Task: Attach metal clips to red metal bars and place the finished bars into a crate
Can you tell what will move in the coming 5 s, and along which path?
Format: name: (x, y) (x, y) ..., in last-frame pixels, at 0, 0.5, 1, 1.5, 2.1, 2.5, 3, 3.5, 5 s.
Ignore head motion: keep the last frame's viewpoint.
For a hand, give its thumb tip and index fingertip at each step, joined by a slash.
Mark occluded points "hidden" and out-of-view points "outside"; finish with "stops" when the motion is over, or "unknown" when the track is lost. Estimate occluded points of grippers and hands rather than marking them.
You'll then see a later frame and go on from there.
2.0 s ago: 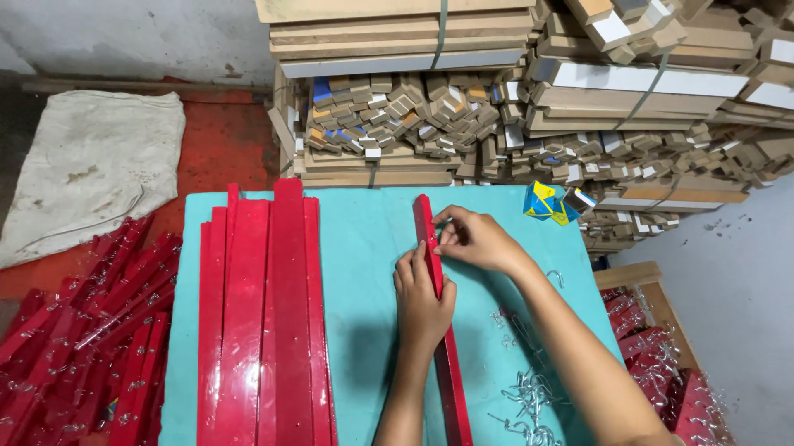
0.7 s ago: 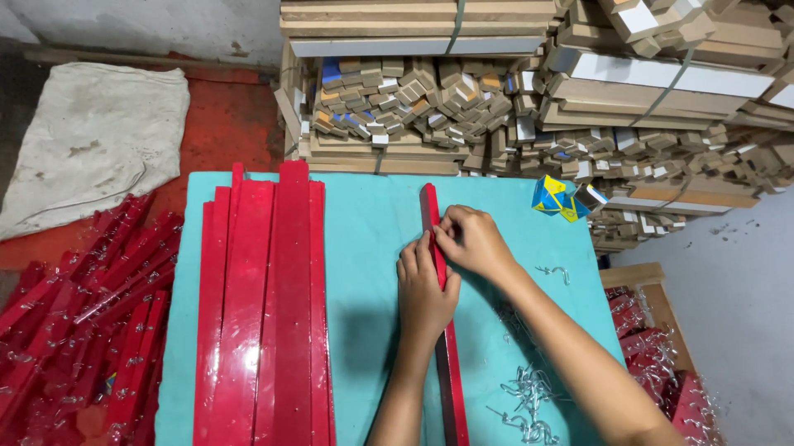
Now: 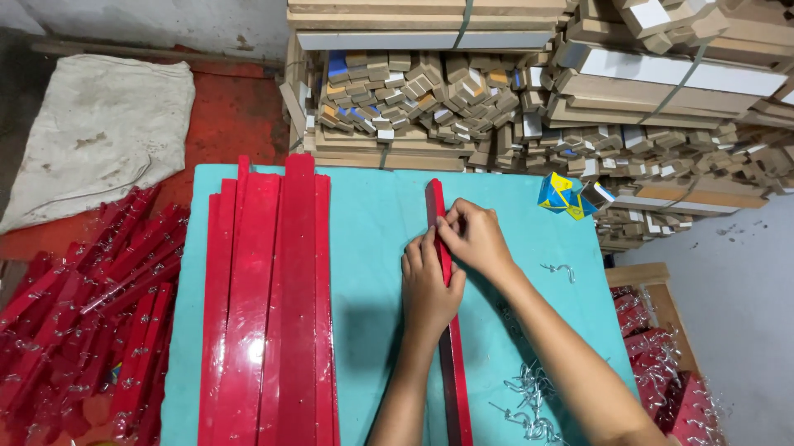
small screw eye: (440, 222) (442, 222) (438, 226) (440, 223) (440, 222) (457, 219) stops
small screw eye: hidden hidden hidden hidden hidden hidden hidden (530, 305) (467, 400)
left hand: (454, 270)/(434, 228) (456, 271)/(436, 228) (452, 270)/(434, 228) (452, 271)/(435, 228) (454, 271)/(435, 229) (449, 267)/(434, 229) (448, 249)/(436, 220) (466, 269)/(441, 227) (463, 441)/(472, 356)
right hand: (437, 225)/(447, 226) (436, 225)/(449, 227) (440, 227)/(446, 222) (443, 225)/(440, 220) (438, 225)/(453, 238) (482, 230)/(479, 247) (527, 309)/(523, 299) (533, 311)/(532, 302) (470, 403)/(480, 419)

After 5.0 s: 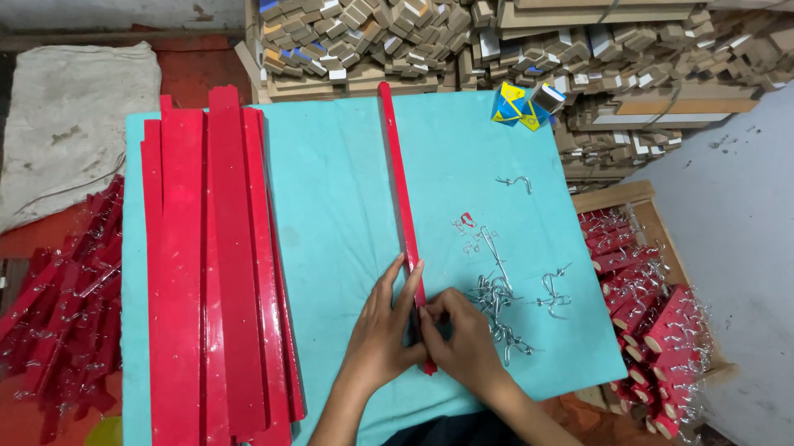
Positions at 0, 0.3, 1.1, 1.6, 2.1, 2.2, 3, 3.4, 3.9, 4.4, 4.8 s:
left hand: (423, 348)/(421, 265) (440, 339)/(414, 263) (444, 340)/(410, 264) (428, 348)/(410, 264) (445, 341)/(411, 264) (436, 345)/(410, 266) (432, 348)/(411, 266) (444, 341)/(411, 264) (440, 338)/(410, 263) (446, 336)/(412, 262) (439, 337)/(412, 262)
right hand: (425, 311)/(435, 324) (430, 322)/(418, 300) (428, 311)/(414, 310) (419, 316)/(430, 323) (426, 311)/(423, 317) (417, 312)/(432, 318) (421, 309)/(437, 318) (428, 315)/(421, 311) (425, 316)/(425, 315) stops

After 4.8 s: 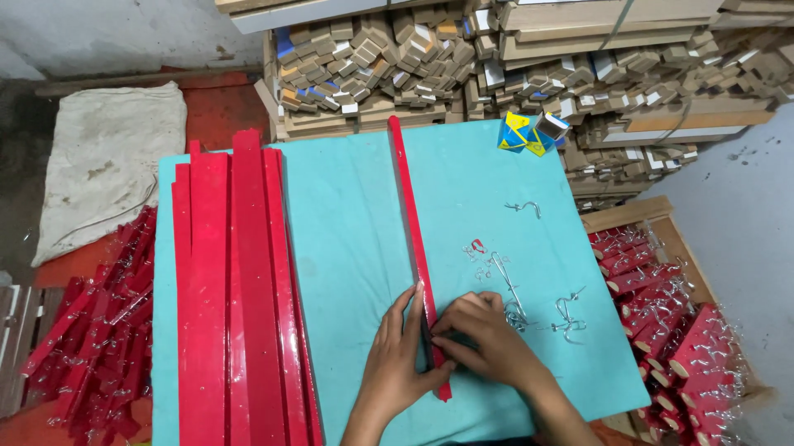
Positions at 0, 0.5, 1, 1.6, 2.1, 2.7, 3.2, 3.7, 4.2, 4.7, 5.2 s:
red bar: (418, 253) (417, 256) (418, 256) (418, 254) (404, 254) (399, 254) stops
metal double hook: hidden hidden hidden hidden hidden (503, 317) (494, 309) (438, 346) (449, 353) (440, 365) (439, 369)
left hand: (450, 364)/(420, 289) (454, 364)/(420, 288) (451, 363)/(419, 288) (439, 372)/(418, 290) (433, 357)/(406, 295) (423, 353)/(408, 297) (447, 383)/(413, 299) (432, 359)/(438, 343) (447, 384)/(428, 316) (449, 410)/(419, 307) (451, 387)/(417, 300)
right hand: (435, 339)/(439, 340) (433, 332)/(434, 338) (435, 333)/(446, 331) (432, 336)/(442, 350) (515, 300)/(507, 302) (508, 317)/(514, 314) (506, 296)/(495, 299) (437, 333)/(441, 350) (446, 347)/(443, 352) (446, 363)/(444, 366) (445, 368)/(443, 371)

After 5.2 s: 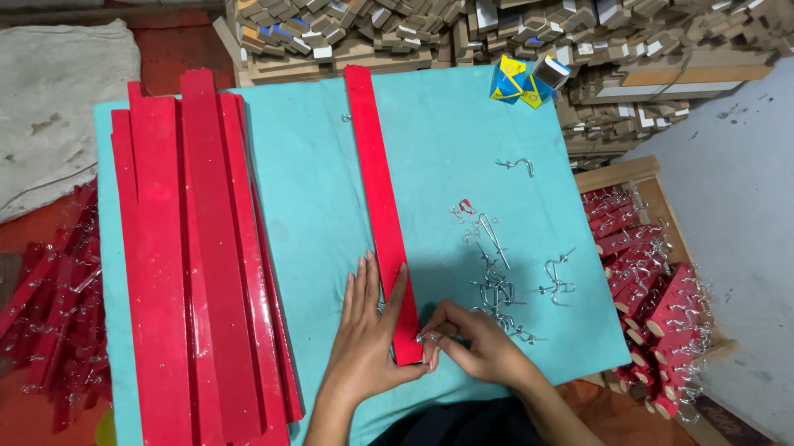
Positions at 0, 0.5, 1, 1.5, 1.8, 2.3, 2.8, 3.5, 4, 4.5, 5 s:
metal double hook: hidden hidden hidden hidden (492, 272) (462, 267) (420, 264) (420, 255) (416, 252) stops
left hand: (440, 354)/(404, 266) (442, 354)/(403, 267) (434, 351)/(406, 269) (439, 363)/(399, 268) (438, 364)/(398, 268) (447, 367)/(394, 271) (449, 370)/(398, 274) (447, 365)/(391, 275) stops
right hand: (433, 335)/(431, 338) (434, 335)/(433, 338) (422, 345)/(425, 350) (438, 350)/(430, 326) (488, 279)/(500, 272) (459, 275)/(464, 271) (428, 266)/(435, 258) (413, 267)/(418, 268) (406, 259)/(403, 266) (404, 262)/(402, 263) (410, 257)/(405, 265)

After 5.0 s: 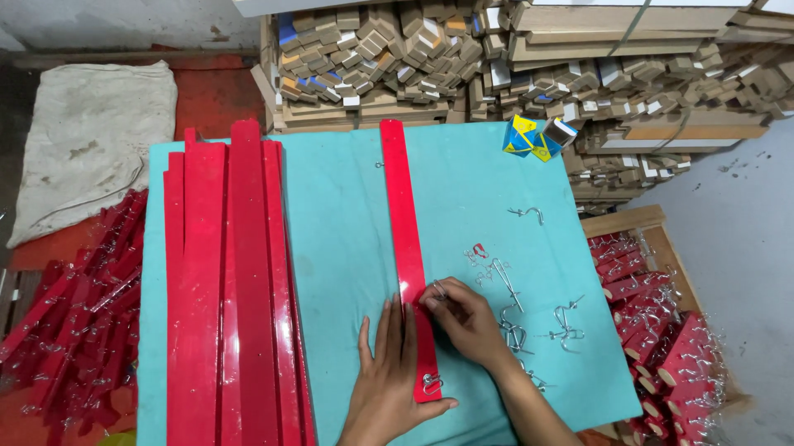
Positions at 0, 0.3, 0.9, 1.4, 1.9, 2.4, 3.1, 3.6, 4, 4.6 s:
red bar: (408, 258) (408, 256) (409, 254) (410, 253) (410, 254) (409, 255) (408, 255) (407, 254) (424, 271) (429, 280)
metal double hook: (435, 291) (435, 298) (436, 302) (433, 317) (431, 327) (410, 309) (446, 331) stops
metal double hook: hidden hidden hidden hidden hidden hidden (487, 335) (470, 280) (473, 264) (456, 252)
metal double hook: hidden hidden hidden hidden hidden hidden hidden (472, 301) (480, 281) (457, 276)
left hand: (458, 405)/(413, 311) (459, 404)/(414, 311) (461, 399)/(411, 309) (460, 394)/(409, 307) (460, 399)/(408, 309) (457, 400)/(407, 312) (449, 393)/(412, 313) (442, 388)/(408, 325) (464, 433)/(416, 341) (461, 272)/(456, 255)
right hand: (429, 298)/(424, 305) (429, 304)/(423, 306) (422, 304)/(417, 302) (420, 301)/(416, 304) (427, 302)/(437, 307) (422, 308)/(426, 314) (492, 337)/(490, 337) (476, 272)/(461, 283) (475, 257)/(466, 259) (459, 267)/(470, 238)

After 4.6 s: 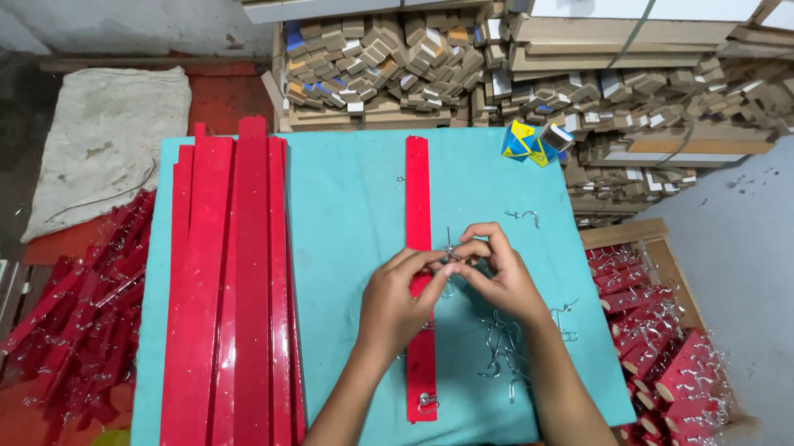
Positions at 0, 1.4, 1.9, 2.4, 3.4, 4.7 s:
metal double hook: (449, 254) (435, 265) (465, 244) (451, 250) (439, 254) (423, 253)
metal double hook: (449, 278) (429, 274) (443, 296) stops
left hand: (452, 273)/(448, 257) (431, 251)/(426, 245) (441, 289)/(443, 244) (424, 266)/(429, 251) (431, 282)/(418, 230) (426, 286)/(400, 218)
right hand: (452, 269)/(463, 241) (440, 265)/(437, 258) (459, 251)/(454, 233) (439, 252)/(434, 260) (435, 250)/(434, 257) (424, 256)/(422, 257)

